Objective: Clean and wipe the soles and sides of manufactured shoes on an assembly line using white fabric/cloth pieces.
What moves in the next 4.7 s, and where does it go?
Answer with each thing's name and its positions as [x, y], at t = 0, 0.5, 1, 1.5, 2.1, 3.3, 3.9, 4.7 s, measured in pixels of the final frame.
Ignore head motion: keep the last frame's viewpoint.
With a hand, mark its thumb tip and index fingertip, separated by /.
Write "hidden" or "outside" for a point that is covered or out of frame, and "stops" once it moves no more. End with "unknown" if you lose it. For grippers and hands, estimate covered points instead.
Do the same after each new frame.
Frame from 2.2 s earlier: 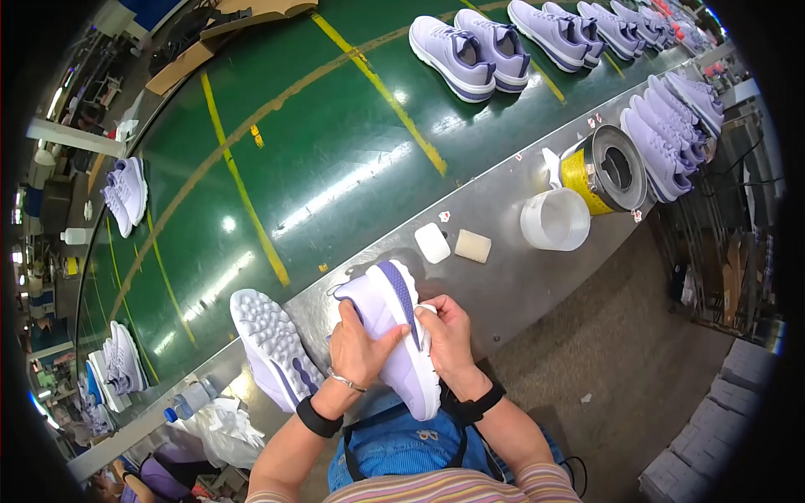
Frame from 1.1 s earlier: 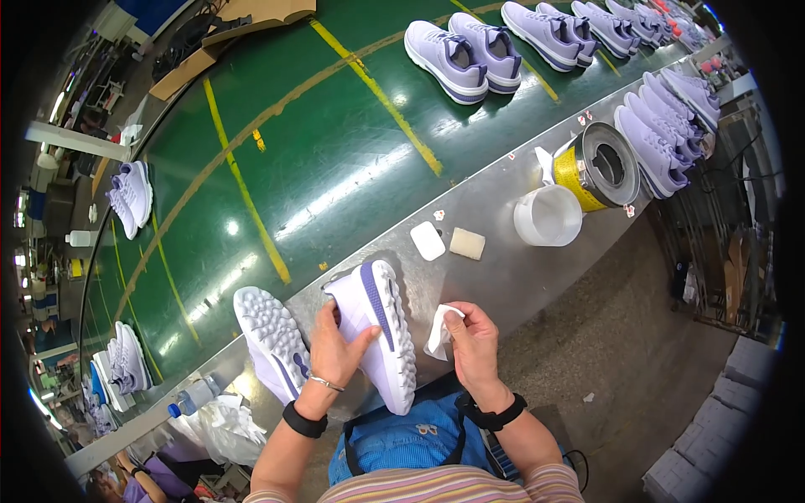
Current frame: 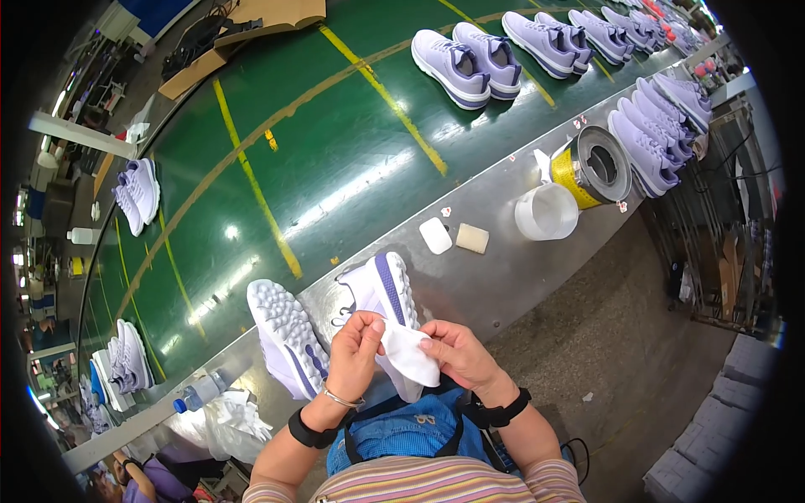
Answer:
lavender sneaker: [384, 312] [384, 312] [384, 312] [385, 323] [406, 319] stops
white wiping cloth: [407, 351] [408, 351] [425, 352] [425, 317] [435, 307] [429, 312] [430, 313] [432, 318]
left hand: [380, 323]/[383, 327] [383, 340]/[389, 343] [413, 365]/[412, 357] [384, 326]/[352, 300] [409, 326]/[377, 316] stops
right hand: [422, 342]/[414, 340] [409, 356]/[404, 344] [425, 340]/[418, 329] [422, 308]/[423, 314] [431, 299]/[433, 308] [432, 303]/[435, 313] [431, 302]/[436, 313] [438, 313]/[435, 306]

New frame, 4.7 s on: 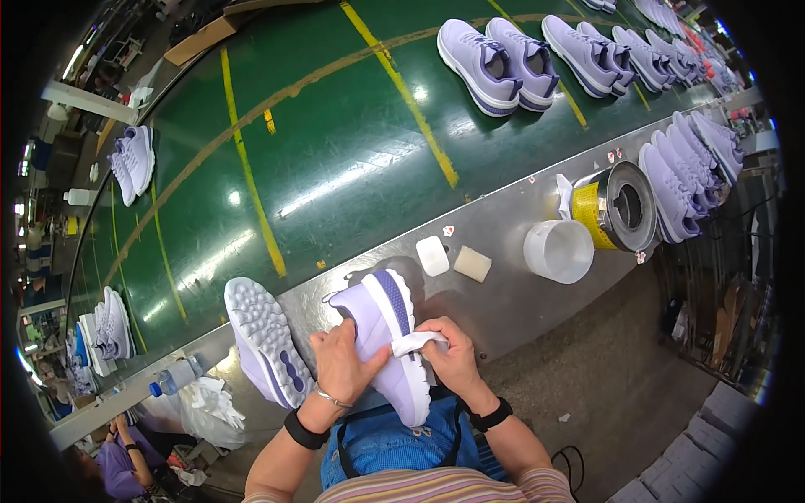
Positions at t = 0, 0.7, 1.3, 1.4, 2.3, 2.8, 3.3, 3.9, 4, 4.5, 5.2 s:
lavender sneaker: [383, 342] [380, 343] [380, 342] [380, 342] [381, 342] [379, 342] [377, 342] [368, 331] [368, 331] [385, 340] [385, 340]
white wiping cloth: [416, 342] [405, 334] [397, 319] [397, 319] [394, 316] [397, 321] [411, 331] [409, 386] [411, 379] [404, 303] [421, 350]
right hand: [424, 337]/[421, 330] [403, 326]/[408, 323] [398, 318]/[404, 315] [400, 321]/[405, 317] [398, 322]/[403, 316] [398, 326]/[402, 318] [411, 337]/[412, 328] [413, 372]/[412, 360] [413, 368]/[408, 356] [396, 302]/[397, 294] [414, 352]/[411, 347]

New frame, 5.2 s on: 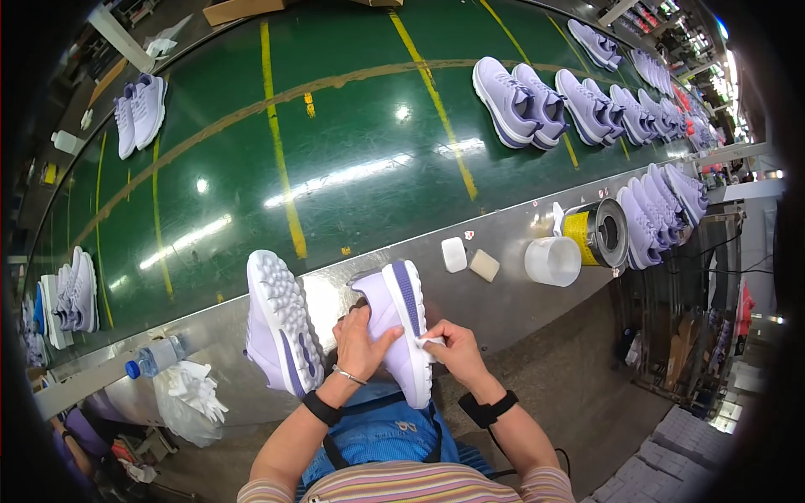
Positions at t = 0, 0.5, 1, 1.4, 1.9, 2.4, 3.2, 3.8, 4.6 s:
lavender sneaker: [399, 329] [405, 330] [408, 330] [410, 329] [413, 329] [405, 328] [374, 314] [356, 335] [348, 335]
white wiping cloth: [431, 341] [454, 342] [436, 245] [415, 294] [436, 290] [500, 339] [464, 354] [438, 365] [392, 353]
left hand: [399, 332]/[373, 315] [404, 329]/[376, 322] [410, 327]/[381, 317] [410, 325]/[382, 315] [412, 326]/[384, 316] [400, 342]/[373, 332] [386, 389]/[392, 365] [387, 388]/[370, 389] [385, 391]/[368, 396]
right hand: [424, 342]/[423, 337] [446, 340]/[444, 335] [428, 247]/[429, 241] [417, 298]/[413, 291] [436, 286]/[436, 282] [518, 325]/[514, 316] [465, 345]/[470, 333] [435, 366]/[438, 356] [390, 353]/[384, 343]

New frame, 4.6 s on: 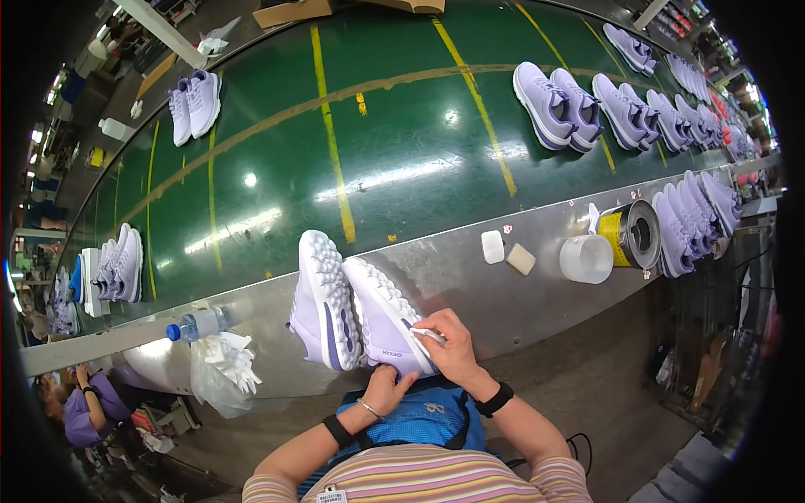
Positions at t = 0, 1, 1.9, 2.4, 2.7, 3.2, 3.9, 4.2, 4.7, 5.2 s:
white wiping cloth: [428, 334] [424, 325] [423, 326] [428, 343] [488, 341] [644, 254] [651, 257] [575, 334] [432, 323] [431, 324]
right hand: [425, 335]/[421, 325] [411, 324]/[417, 325] [411, 326]/[417, 322] [427, 328]/[430, 325] [495, 323]/[494, 317] [641, 249]/[643, 246] [647, 249]/[651, 247] [578, 321]/[583, 314] [419, 325]/[425, 318] [416, 324]/[420, 321]

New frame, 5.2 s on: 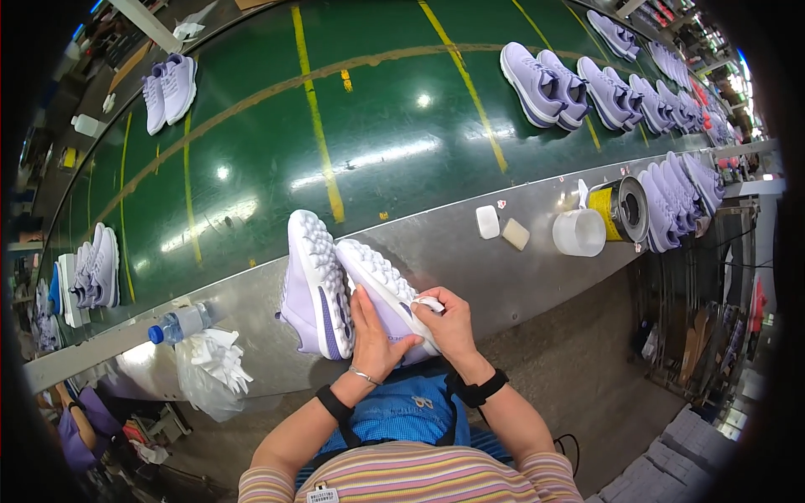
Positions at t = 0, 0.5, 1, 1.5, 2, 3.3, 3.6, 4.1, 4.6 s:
lavender sneaker: [387, 298] [386, 298] [416, 307] [426, 305] [429, 301] [435, 287] stops
lavender sneaker: [314, 285] [314, 285] [314, 285] [314, 285] [314, 285] [318, 286] [329, 291] [328, 351] [331, 349]
white wiping cloth: [429, 304] [432, 304] [455, 308] [438, 263] [442, 261] [545, 240] [444, 335] [335, 322] [315, 268]
left hand: [415, 339]/[357, 287] [417, 340]/[358, 288] [415, 320]/[374, 288] [434, 319]/[375, 279] [438, 321]/[380, 281] [331, 302]/[278, 279] [335, 308]/[307, 273] [325, 353]/[298, 312] [331, 358]/[300, 315]
right hand: [413, 306]/[417, 302] [419, 305]/[423, 304] [444, 308]/[445, 306] [426, 267]/[427, 261] [426, 263]/[428, 262] [562, 221]/[568, 212] [454, 313]/[457, 297] [330, 323]/[331, 316] [305, 279]/[314, 274]

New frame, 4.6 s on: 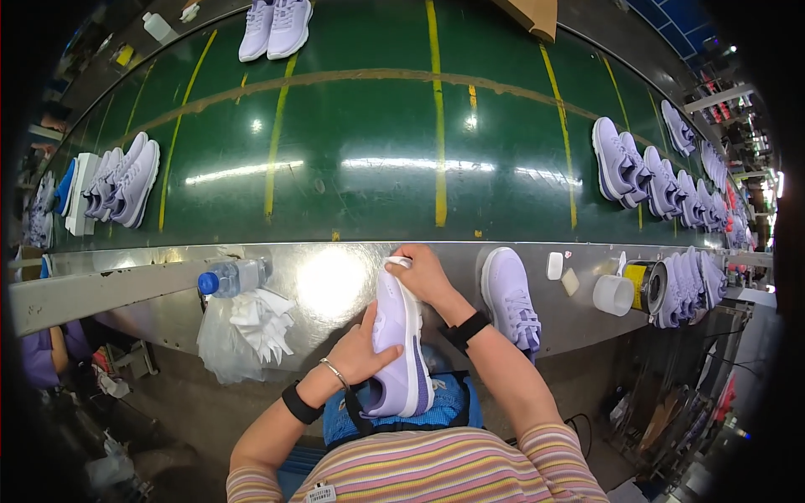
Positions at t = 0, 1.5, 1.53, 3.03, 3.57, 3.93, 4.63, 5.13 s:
lavender sneaker: [399, 342] [377, 332] [377, 332] [369, 322] stops
white wiping cloth: [399, 262] [405, 334] [405, 329] [459, 332] [422, 326] [424, 321] [412, 323] [354, 282]
left hand: [398, 351]/[369, 302] [374, 339]/[343, 291] [374, 339]/[344, 291] [370, 356]/[387, 337] [375, 355]/[391, 336] [376, 353]/[393, 333] [381, 355]/[396, 338] [385, 360]/[399, 345]
right hand: [387, 269]/[395, 266] [393, 339]/[398, 333] [393, 336]/[398, 332] [449, 335]/[452, 329] [412, 332]/[417, 325] [415, 330]/[421, 322] [403, 329]/[404, 320] [352, 290]/[354, 281]

